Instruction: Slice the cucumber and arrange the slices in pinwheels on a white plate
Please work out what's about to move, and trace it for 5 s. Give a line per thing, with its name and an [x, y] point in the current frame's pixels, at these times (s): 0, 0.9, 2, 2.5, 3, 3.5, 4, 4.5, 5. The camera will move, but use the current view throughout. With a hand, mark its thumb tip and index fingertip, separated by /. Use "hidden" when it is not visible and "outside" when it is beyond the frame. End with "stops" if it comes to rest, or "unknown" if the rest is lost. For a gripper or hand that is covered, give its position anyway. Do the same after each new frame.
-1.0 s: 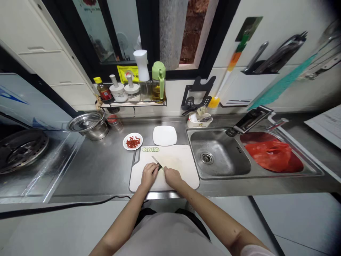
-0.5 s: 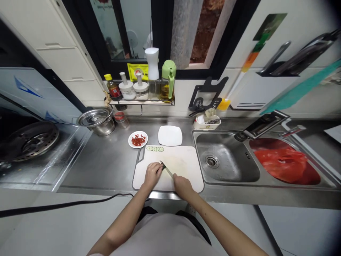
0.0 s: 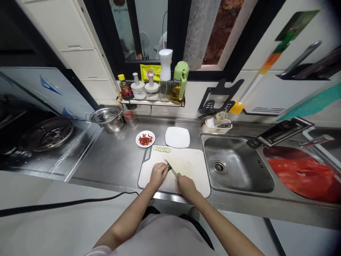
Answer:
kitchen knife with black handle: [175, 174] [173, 171] [184, 173] [186, 174] [185, 174] [188, 175] [188, 174] [189, 174] [190, 171]
round cucumber slice: hidden hidden [175, 168] [175, 168] [168, 156] [170, 151] stops
left hand: [167, 168]/[170, 167] [167, 171]/[170, 167] [164, 159]/[165, 157] [174, 168]/[174, 166] [166, 155]/[167, 154] [167, 150]/[169, 148] [169, 149]/[169, 151] [165, 154]/[166, 154] [166, 169]/[164, 165]
right hand: [182, 180]/[179, 179] [179, 177]/[176, 176] [188, 176]/[182, 169] [186, 174]/[181, 168] [190, 176]/[184, 170] [194, 179]/[187, 171] [193, 178]/[187, 170] [194, 177]/[188, 169] [194, 176]/[189, 168]

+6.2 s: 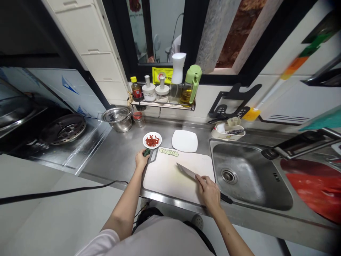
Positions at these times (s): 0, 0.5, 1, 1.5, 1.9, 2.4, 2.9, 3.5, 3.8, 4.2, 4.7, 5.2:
kitchen knife with black handle: [197, 177] [197, 176] [195, 172] [197, 175] [196, 174] [189, 178] [184, 177] [183, 177] stops
round cucumber slice: [176, 154] [176, 154] [176, 154] [177, 155] [174, 158] [170, 164] stops
left hand: [149, 155]/[146, 150] [137, 152]/[138, 150] [175, 155]/[175, 152] [176, 155]/[176, 153] [172, 157]/[173, 156] [168, 162]/[169, 161] stops
right hand: [201, 182]/[196, 175] [201, 181]/[196, 174] [199, 178]/[198, 174] [199, 179]/[198, 176] [198, 179]/[197, 175] [195, 183]/[192, 182] [192, 184]/[188, 182] [190, 183]/[187, 181] [191, 183]/[186, 181] [190, 182]/[186, 181] [189, 181]/[184, 179] [188, 181]/[184, 178]

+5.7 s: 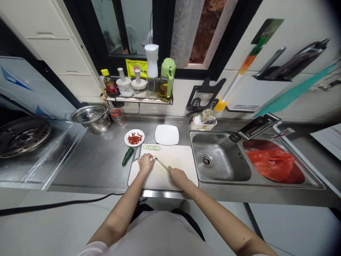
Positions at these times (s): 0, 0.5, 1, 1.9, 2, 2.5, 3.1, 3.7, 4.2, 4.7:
kitchen knife with black handle: [166, 169] [166, 168] [166, 169] [169, 171] [169, 170] [169, 170] [172, 170] [177, 170] stops
round cucumber slice: [155, 158] [155, 159] [155, 159] [147, 155] stops
round cucumber slice: [158, 148] [158, 148] [158, 148] [158, 148] [158, 148] [158, 148] [158, 148] [158, 148] [158, 149] [157, 160]
left hand: [153, 159]/[152, 158] [152, 159]/[153, 157] [151, 159]/[154, 155] [144, 155]/[144, 155] [144, 154]/[144, 155] [142, 154]/[143, 155] [144, 152]/[144, 151] [158, 148]/[158, 146] [157, 149]/[159, 149] [156, 159]/[156, 158]
right hand: [174, 173]/[170, 171] [173, 173]/[169, 171] [173, 174]/[169, 171] [174, 174]/[172, 173] [173, 174]/[172, 173] [173, 173]/[171, 172] [176, 173]/[174, 172] [182, 174]/[180, 173] stops

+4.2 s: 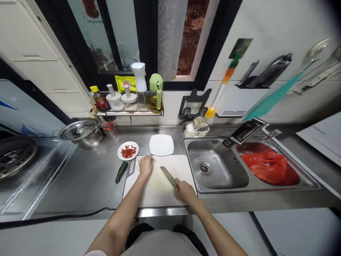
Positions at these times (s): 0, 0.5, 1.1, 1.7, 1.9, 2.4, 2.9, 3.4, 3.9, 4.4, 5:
kitchen knife with black handle: [173, 182] [172, 183] [166, 185] [165, 185] [165, 185] [165, 184] stops
round cucumber slice: [153, 161] [152, 173] stops
left hand: [151, 160]/[153, 161] [151, 172]/[151, 171] [147, 172]/[148, 172] [147, 171]/[148, 172] [147, 171]/[148, 172] [146, 172]/[148, 172] [146, 172]/[149, 172] [146, 172]/[149, 172] [149, 174]/[149, 172] [147, 174]/[150, 171] [147, 173]/[149, 168]
right hand: [178, 186]/[176, 184] [177, 187]/[176, 186] [174, 190]/[171, 189] [173, 190]/[170, 188] [173, 191]/[170, 189] [173, 190]/[169, 188] [170, 188]/[167, 185] stops

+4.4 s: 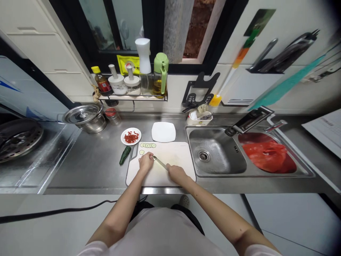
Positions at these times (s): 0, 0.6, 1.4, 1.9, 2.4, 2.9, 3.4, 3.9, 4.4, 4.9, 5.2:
kitchen knife with black handle: [165, 166] [164, 166] [164, 165] [174, 168] [174, 167] [173, 166] [173, 166] [176, 166] [177, 167] [174, 168] [170, 168]
round cucumber slice: [153, 158] [153, 157] [153, 157] [154, 158] [147, 156] [141, 153] stops
round cucumber slice: [153, 146] [153, 146] [153, 146] [153, 146] [153, 146] [153, 146] [153, 146] [153, 146] [154, 146] [156, 157] [156, 158]
left hand: [150, 158]/[153, 155] [150, 157]/[152, 153] [150, 158]/[152, 154] [151, 158]/[153, 156] [144, 155]/[147, 153] [138, 153]/[140, 151] [140, 152]/[140, 150] [153, 145]/[153, 143] [152, 146]/[154, 145] [154, 156]/[155, 155] [153, 155]/[154, 155]
right hand: [172, 170]/[168, 168] [171, 170]/[168, 168] [170, 170]/[168, 167] [178, 171]/[176, 169] [178, 171]/[177, 170] [177, 170]/[177, 170] [177, 170]/[177, 170] [180, 170]/[179, 169] [181, 170]/[180, 169] [178, 171]/[177, 170] [175, 172]/[174, 171]

